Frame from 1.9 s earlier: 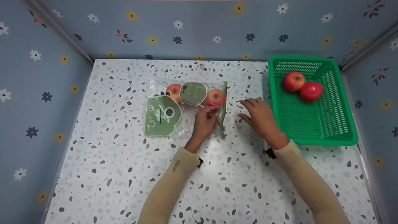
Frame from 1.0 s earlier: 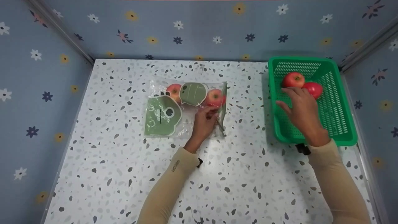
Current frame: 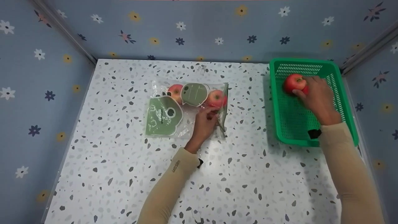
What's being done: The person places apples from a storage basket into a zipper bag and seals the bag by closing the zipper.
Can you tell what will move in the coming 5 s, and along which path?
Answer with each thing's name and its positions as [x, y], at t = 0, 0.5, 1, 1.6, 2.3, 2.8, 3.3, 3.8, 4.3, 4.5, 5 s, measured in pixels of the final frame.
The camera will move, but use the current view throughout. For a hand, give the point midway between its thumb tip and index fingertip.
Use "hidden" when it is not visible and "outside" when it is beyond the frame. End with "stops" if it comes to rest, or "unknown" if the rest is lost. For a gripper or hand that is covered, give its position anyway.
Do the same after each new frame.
red apple: [295, 84] [295, 84] [295, 84] [293, 83] [293, 84] [291, 85] [293, 82] [290, 82] [281, 85] [274, 88] [258, 97]
right hand: [293, 82] [292, 82] [290, 81] [291, 81] [290, 82] [287, 83] [289, 81] [288, 79] [278, 82] [271, 85] [254, 96]

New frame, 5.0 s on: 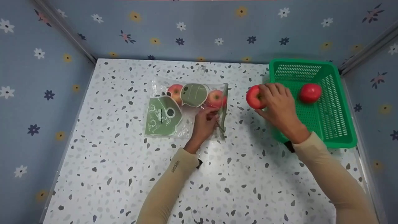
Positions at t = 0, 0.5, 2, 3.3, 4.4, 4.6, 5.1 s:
red apple: [257, 97] [244, 107] [228, 117] [223, 117] [218, 118] [218, 118] hidden
right hand: [254, 96] [240, 105] [222, 115] [217, 113] [215, 114] [217, 115] [215, 112]

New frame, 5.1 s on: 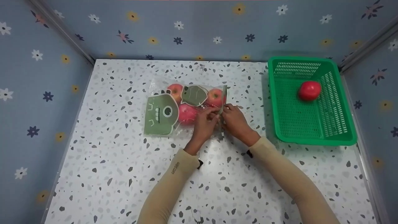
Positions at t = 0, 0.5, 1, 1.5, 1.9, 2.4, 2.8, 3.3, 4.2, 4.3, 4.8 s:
red apple: [310, 91] [310, 91] [310, 91] [310, 91] [310, 91] [310, 91] [308, 91] [306, 91] [297, 91] [296, 91] [294, 93]
right hand: [214, 112] [217, 113] [243, 103] [277, 93] [294, 89] [308, 82] [308, 86] [306, 87] [296, 88] [295, 88] [292, 89]

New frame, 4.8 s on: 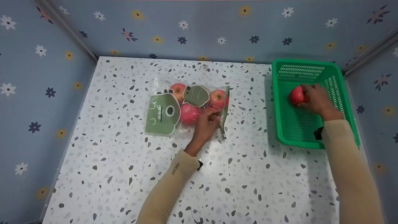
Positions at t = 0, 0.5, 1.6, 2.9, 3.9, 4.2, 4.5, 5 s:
red apple: [298, 96] [298, 97] [296, 93] [265, 100] [232, 118] [230, 119] stops
right hand: [295, 92] [294, 95] [292, 91] [261, 99] [228, 116] [224, 116] [224, 115] [221, 114]

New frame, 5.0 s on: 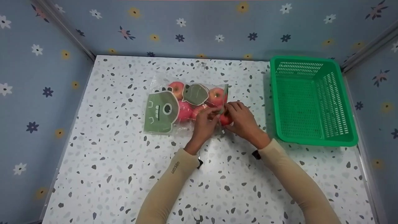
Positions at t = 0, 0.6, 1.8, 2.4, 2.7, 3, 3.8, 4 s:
red apple: [226, 117] [225, 118] [219, 116] [214, 114] [213, 114] [210, 113] [207, 114] [206, 114]
right hand: [219, 112] [221, 113] [215, 112] [215, 111] [214, 111] stops

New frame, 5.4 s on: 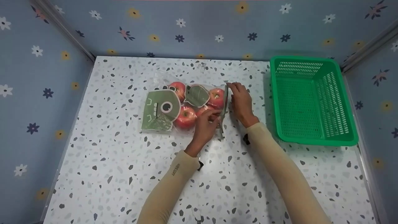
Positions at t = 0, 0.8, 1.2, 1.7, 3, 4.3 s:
left hand: [217, 112] [217, 113] [216, 114] [217, 115] [214, 132] [213, 133]

